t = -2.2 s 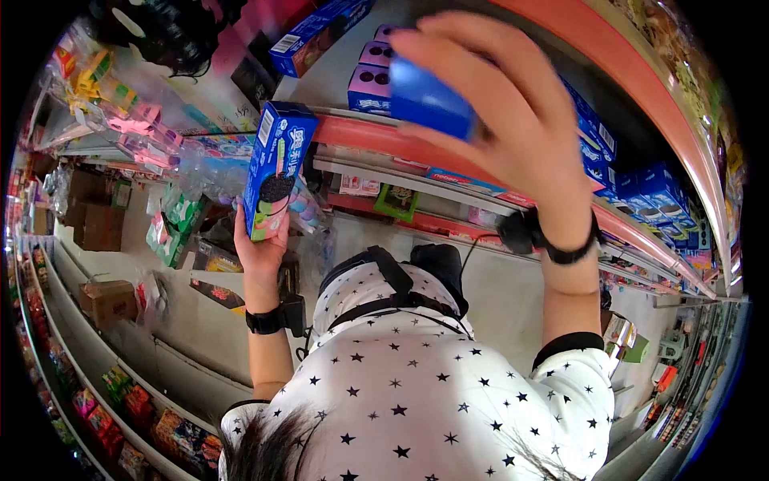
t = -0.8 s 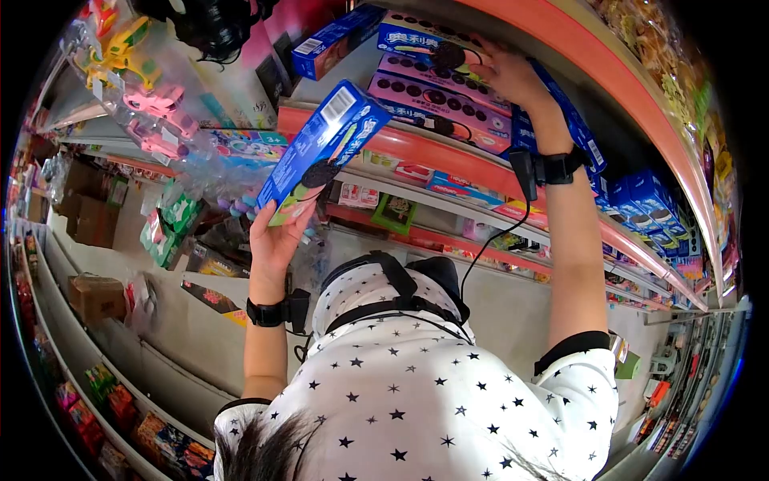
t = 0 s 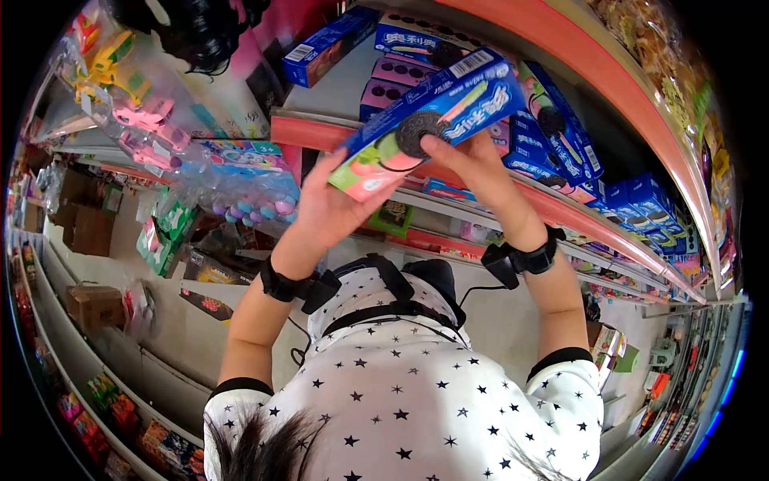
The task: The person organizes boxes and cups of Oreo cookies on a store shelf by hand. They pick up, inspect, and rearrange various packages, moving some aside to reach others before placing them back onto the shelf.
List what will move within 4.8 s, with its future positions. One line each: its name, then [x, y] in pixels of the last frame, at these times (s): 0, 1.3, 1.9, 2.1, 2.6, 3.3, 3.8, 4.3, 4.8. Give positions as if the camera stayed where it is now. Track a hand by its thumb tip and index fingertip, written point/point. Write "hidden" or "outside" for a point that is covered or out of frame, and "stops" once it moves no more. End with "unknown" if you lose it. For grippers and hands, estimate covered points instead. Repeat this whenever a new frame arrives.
yellow, pink and blue Oreo box: [427, 124] [440, 66] [448, 68] [450, 71] [452, 63] stops
yellow, pink and blue Oreo box: [558, 120] [549, 95] [585, 129] [567, 125] [515, 182] [451, 84] [452, 96] stops
left hand: [330, 142]/[374, 140] [397, 40]/outside [405, 72]/[419, 25] [410, 70]/[420, 24] [454, 217]/[472, 156] [440, 117]/[433, 81] [387, 95]/[367, 53] [413, 99]/[380, 26] [407, 93]/[380, 21]
right hand: [429, 135]/[429, 99] [540, 95]/[558, 79] [593, 154]/[603, 147] [599, 158]/[592, 147] [548, 208]/[565, 136] [512, 138]/[540, 95] [519, 118]/[532, 89] [544, 65]/[513, 60] [536, 50]/[515, 50]

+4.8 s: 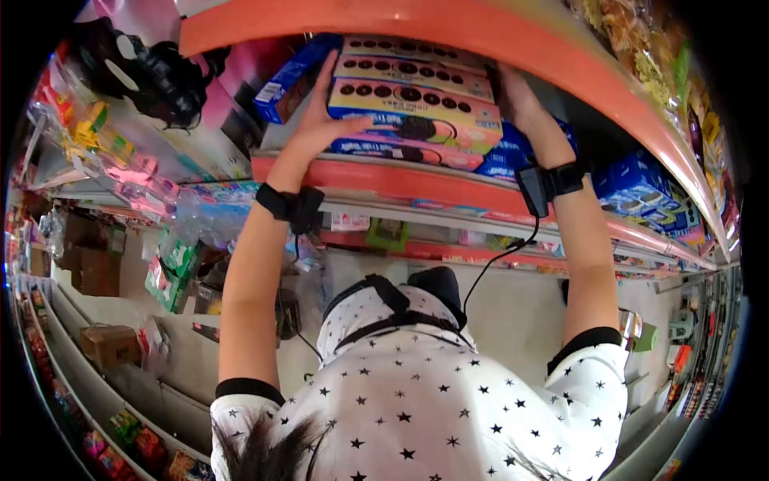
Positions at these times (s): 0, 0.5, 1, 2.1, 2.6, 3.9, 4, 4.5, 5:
blue Oreo box: hidden hidden [634, 173] [634, 173] [634, 173] [634, 157] [634, 146] [599, 153] [599, 153]
blue and lime-green Oreo box: hidden hidden hidden [639, 191] [639, 191] [639, 191] [639, 191] [639, 191] [626, 158]
left hand: [372, 119]/[337, 50] [376, 130]/[339, 60] [320, 50]/[355, 46] [450, 178]/[475, 157] [497, 188]/[518, 173] [491, 195]/[511, 178] stops
right hand: [498, 50]/[479, 53] [497, 61]/[469, 63] [519, 91]/[493, 79] [575, 174]/[584, 166] [566, 140]/[584, 133] [643, 176]/[651, 144] [638, 161]/[650, 133] [616, 166]/[607, 146] [626, 178]/[632, 146]

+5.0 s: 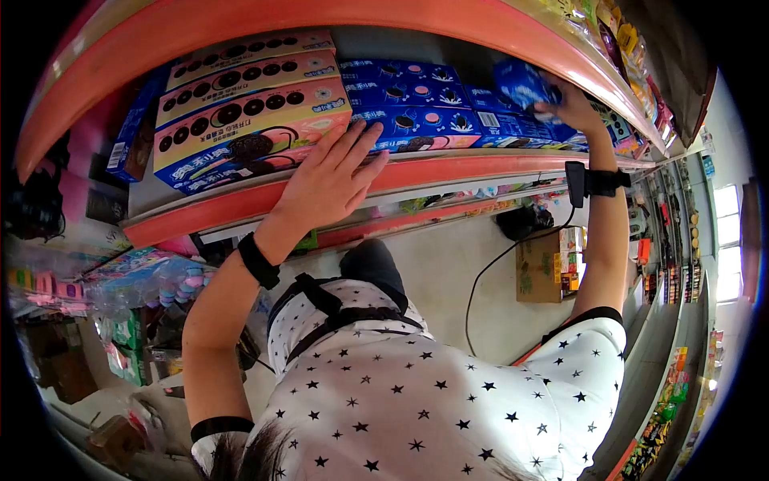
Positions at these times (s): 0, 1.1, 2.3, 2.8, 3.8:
blue and lime-green Oreo box: [529, 89] [577, 106] [563, 101] [579, 115] [558, 100]
left hand: [366, 180]/[381, 151] [365, 176]/[386, 150] [401, 156]/[409, 131] [429, 132]/[426, 105] [427, 133]/[427, 105]
right hand: [534, 109]/[535, 73] [590, 119]/[586, 91] [567, 103]/[559, 83] [569, 114]/[557, 98] [550, 103]/[538, 83]

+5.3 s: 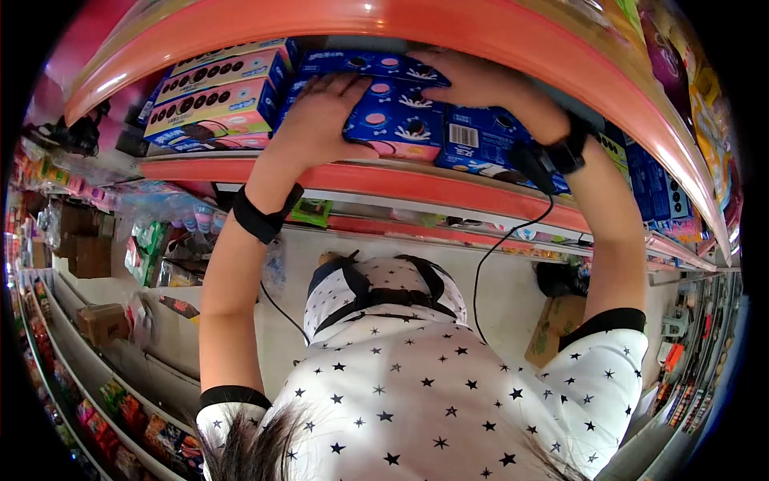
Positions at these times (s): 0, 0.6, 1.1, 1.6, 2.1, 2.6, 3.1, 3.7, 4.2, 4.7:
blue and pink strawberry Oreo box: [367, 129] [367, 129] [374, 135] [366, 158] [331, 143] [349, 67] [406, 77] [374, 84] stops
blue and pink strawberry Oreo box: [375, 66] [382, 60] [355, 71] [365, 73] [363, 73] [370, 124] [391, 121] [379, 130] stops
blue and pink strawberry Oreo box: [384, 95] [384, 95] [384, 95] [384, 95] [378, 118] [372, 145] [386, 143] [379, 150] stops
left hand: [367, 146]/[370, 74] [342, 151]/[343, 110] [349, 145]/[343, 104] [331, 152]/[338, 119] [276, 150]/[252, 104] [291, 101]/[267, 30] [350, 96]/[341, 26] [283, 130]/[260, 105] [303, 114]/[277, 90] [238, 96]/[219, 59]
right hand: [421, 90]/[409, 53] [440, 68]/[439, 40] [408, 96]/[389, 38] [432, 108]/[396, 36] [435, 110]/[397, 39] [422, 143]/[407, 75] [455, 132]/[465, 70] [445, 157]/[456, 106] [440, 158]/[453, 115] [450, 168]/[462, 123]

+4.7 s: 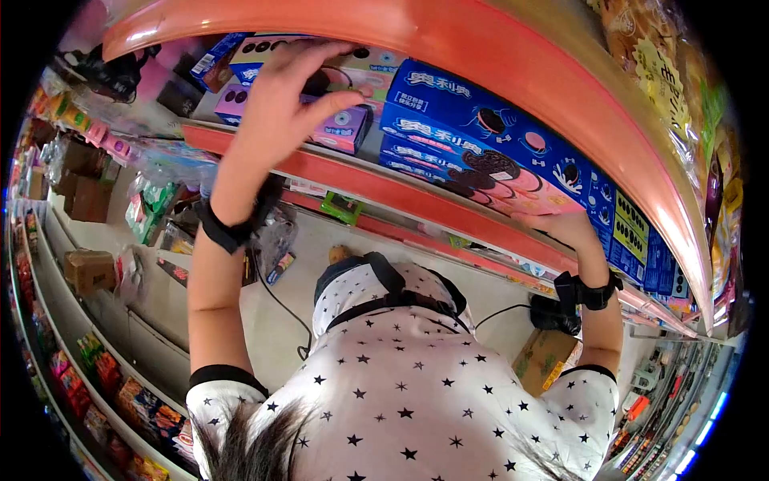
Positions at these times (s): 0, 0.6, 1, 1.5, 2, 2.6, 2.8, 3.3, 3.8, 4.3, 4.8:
left hand: [363, 100]/[350, 50] [332, 87]/[344, 37] [321, 99]/[328, 44] [390, 86]/[437, 30] [417, 56]/[428, 42] [379, 97]/[407, 79] [370, 105]/[398, 68] [309, 310]/[308, 304] [317, 334]/[312, 330] [321, 324]/[304, 313] [325, 324]/[312, 317]
right hand: [516, 217]/[530, 177] [514, 212]/[522, 183] [511, 209]/[515, 186] [515, 213]/[519, 195] [511, 212]/[515, 186] [513, 222]/[515, 197] [535, 233]/[563, 190] [416, 288]/[420, 284] [321, 280]/[322, 278] [297, 258]/[289, 253] [299, 266]/[297, 259]

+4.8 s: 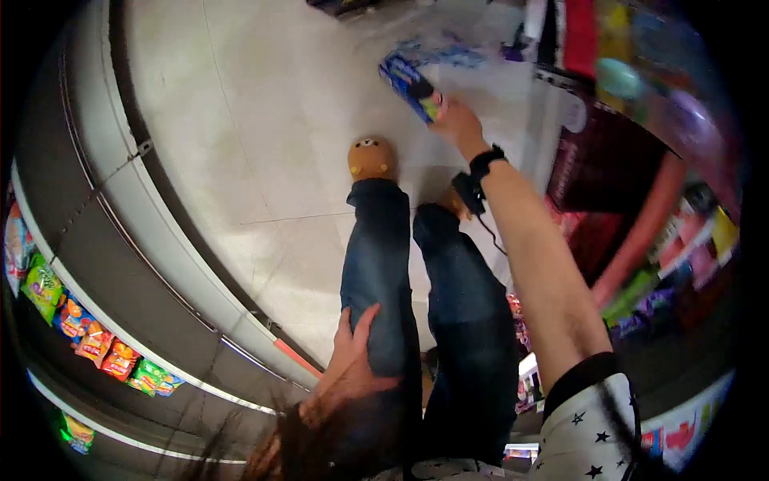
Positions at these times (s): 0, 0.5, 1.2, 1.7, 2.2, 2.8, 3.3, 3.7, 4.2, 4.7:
yellow, pink and blue Oreo box: [413, 89] [577, 434] hidden hidden hidden hidden hidden hidden hidden hidden
left hand: [396, 380]/[374, 302] outside/[406, 373] unknown
right hand: [433, 119]/[444, 105] [572, 430]/[609, 379] unknown

